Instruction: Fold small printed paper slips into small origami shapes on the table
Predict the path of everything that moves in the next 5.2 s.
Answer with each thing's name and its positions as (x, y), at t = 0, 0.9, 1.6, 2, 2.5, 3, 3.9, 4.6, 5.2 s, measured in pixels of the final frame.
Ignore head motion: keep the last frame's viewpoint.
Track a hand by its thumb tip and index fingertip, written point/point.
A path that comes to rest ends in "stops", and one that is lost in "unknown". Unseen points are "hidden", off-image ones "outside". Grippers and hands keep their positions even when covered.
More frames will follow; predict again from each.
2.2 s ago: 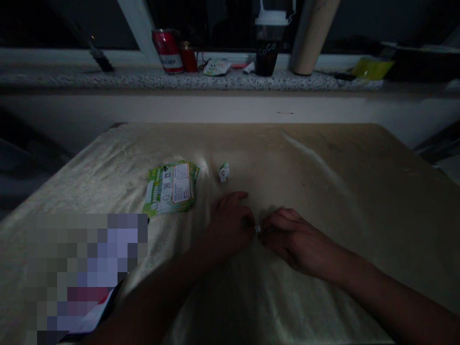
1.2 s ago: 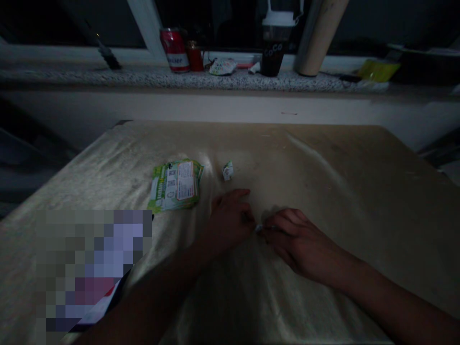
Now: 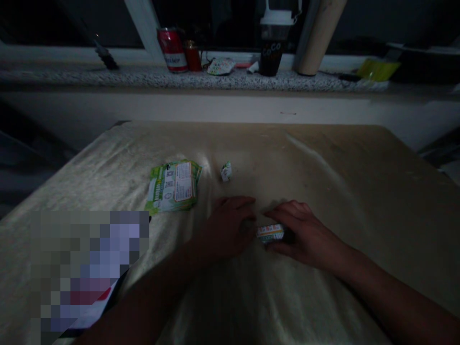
folded printed paper slip: (270, 233) (276, 227) (267, 259) (263, 267) (261, 269) (264, 269) (268, 274) (269, 256) (272, 257)
left hand: (253, 228)/(255, 222) (264, 241)/(267, 233) (273, 233)/(266, 243) (277, 244)/(268, 252) (274, 246)/(266, 252) (276, 247)/(268, 254) (281, 251)/(272, 258) (276, 232)/(270, 245) (276, 234)/(270, 243)
right hand: (271, 246)/(265, 220) (273, 228)/(276, 218) (280, 235)/(275, 239) (280, 247)/(278, 252) (273, 246)/(277, 256) (274, 248)/(283, 253) (279, 252)/(298, 261) (276, 239)/(281, 247) (277, 235)/(283, 244)

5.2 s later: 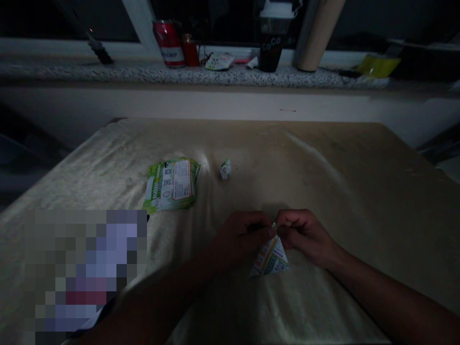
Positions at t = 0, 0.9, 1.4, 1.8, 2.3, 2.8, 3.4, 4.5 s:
folded printed paper slip: (272, 255) (263, 230) (268, 222) (263, 214) (268, 215) (268, 215) (268, 213) (268, 210)
left hand: (276, 232)/(270, 241) (263, 210)/(259, 218) (268, 218)/(267, 212) (258, 208)/(260, 200) (270, 220)/(267, 203) (270, 222)/(271, 203) (269, 222)/(271, 203) (265, 219)/(273, 201)
right hand: (277, 232)/(283, 242) (271, 222)/(268, 224) (273, 216)/(269, 213) (274, 216)/(270, 210) (272, 226)/(271, 212) (269, 228)/(269, 209) (270, 227)/(268, 206) (271, 224)/(269, 198)

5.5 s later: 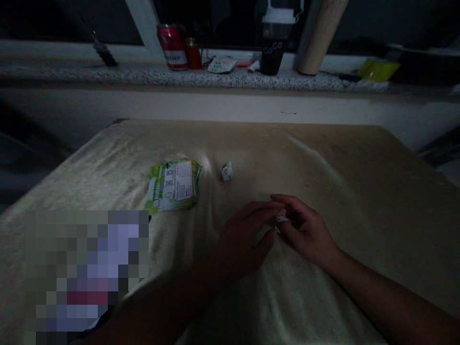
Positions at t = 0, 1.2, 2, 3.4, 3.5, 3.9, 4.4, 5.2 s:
folded printed paper slip: (278, 221) (283, 227) (285, 236) (274, 228) (273, 228) (275, 227) (278, 223) (281, 225)
left hand: (276, 231)/(287, 213) (275, 221)/(270, 210) (284, 248)/(286, 225) (275, 254)/(282, 248) (275, 253)/(281, 247) (274, 244)/(274, 241) (268, 227)/(270, 230) (275, 227)/(272, 232)
right hand: (277, 218)/(271, 199) (278, 223)/(277, 199) (271, 236)/(271, 204) (286, 258)/(283, 249) (285, 256)/(283, 249) (285, 243)/(287, 243) (287, 228)/(288, 238) (286, 227)/(292, 239)

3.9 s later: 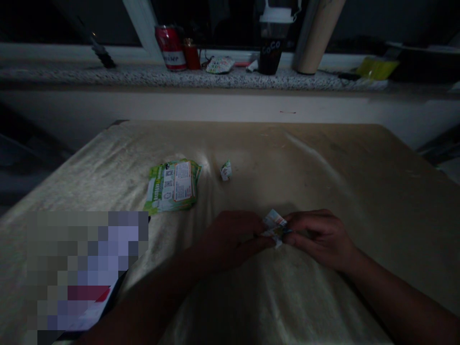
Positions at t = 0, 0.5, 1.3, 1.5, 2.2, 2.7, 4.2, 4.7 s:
folded printed paper slip: (275, 227) (278, 223) (280, 225) (280, 225) (283, 226) (276, 246) (283, 219) (275, 230)
left hand: (273, 244)/(273, 241) (267, 227)/(269, 230) (274, 227)/(271, 232) (274, 226)/(270, 236) (275, 242)/(275, 221) (281, 275)/(275, 274) (265, 221)/(265, 224) (271, 226)/(268, 217)
right hand: (284, 243)/(286, 243) (286, 228)/(287, 237) (285, 227)/(291, 239) (285, 226)/(291, 239) (292, 223)/(295, 234) (282, 242)/(283, 247) (294, 218)/(295, 225) (284, 231)/(283, 236)

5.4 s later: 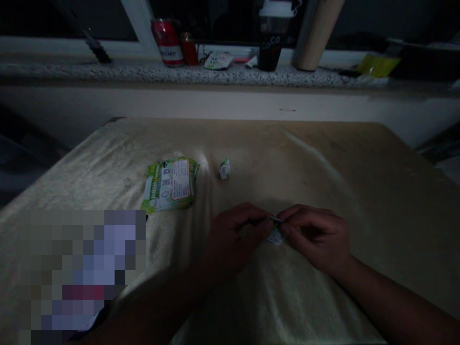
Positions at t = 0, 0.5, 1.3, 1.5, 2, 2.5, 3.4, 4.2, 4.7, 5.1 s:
folded printed paper slip: (274, 230) (272, 231) (270, 225) (270, 226) (269, 223) (269, 228) (274, 249) (271, 236) (270, 233) (273, 228)
left hand: (272, 224)/(273, 227) (270, 223)/(268, 227) (263, 218)/(264, 220) (262, 216)/(264, 218) (262, 220)/(261, 218) (266, 223)/(258, 234) (273, 243)/(250, 260) (268, 232)/(260, 253) (267, 230)/(258, 254) (267, 226)/(261, 249)
right hand: (282, 227)/(282, 236) (278, 228)/(280, 232) (274, 223)/(278, 225) (274, 222)/(277, 225) (276, 222)/(278, 224) (277, 223)/(279, 228) (277, 235)/(276, 239) (275, 238)/(285, 255) (282, 231)/(287, 252) (280, 228)/(286, 252)

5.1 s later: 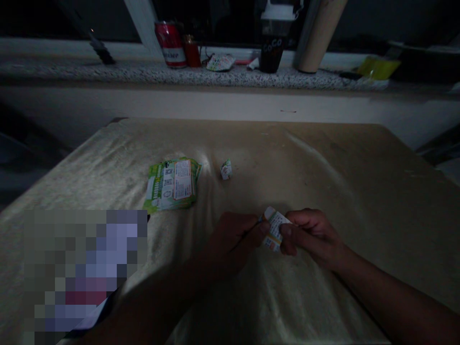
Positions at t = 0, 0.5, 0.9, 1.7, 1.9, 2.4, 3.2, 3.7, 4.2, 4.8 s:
folded printed paper slip: (275, 228) (279, 226) (275, 222) (277, 222) (275, 222) (275, 223) (279, 230) (275, 229) (281, 231) (282, 238)
left hand: (269, 227)/(263, 249) (275, 233)/(270, 259) (271, 226)/(260, 252) (270, 227)/(259, 251) (271, 227)/(260, 251) (270, 226)/(263, 251) (273, 232)/(261, 255) (272, 228)/(258, 251) (275, 234)/(262, 253) (279, 244)/(261, 260)
right hand: (282, 229)/(288, 252) (277, 245)/(280, 261) (280, 241)/(285, 261) (284, 235)/(285, 257) (284, 234)/(288, 258) (284, 231)/(285, 257) (294, 225)/(296, 256) (287, 222)/(294, 249) (281, 226)/(279, 228) (276, 235)/(276, 233)

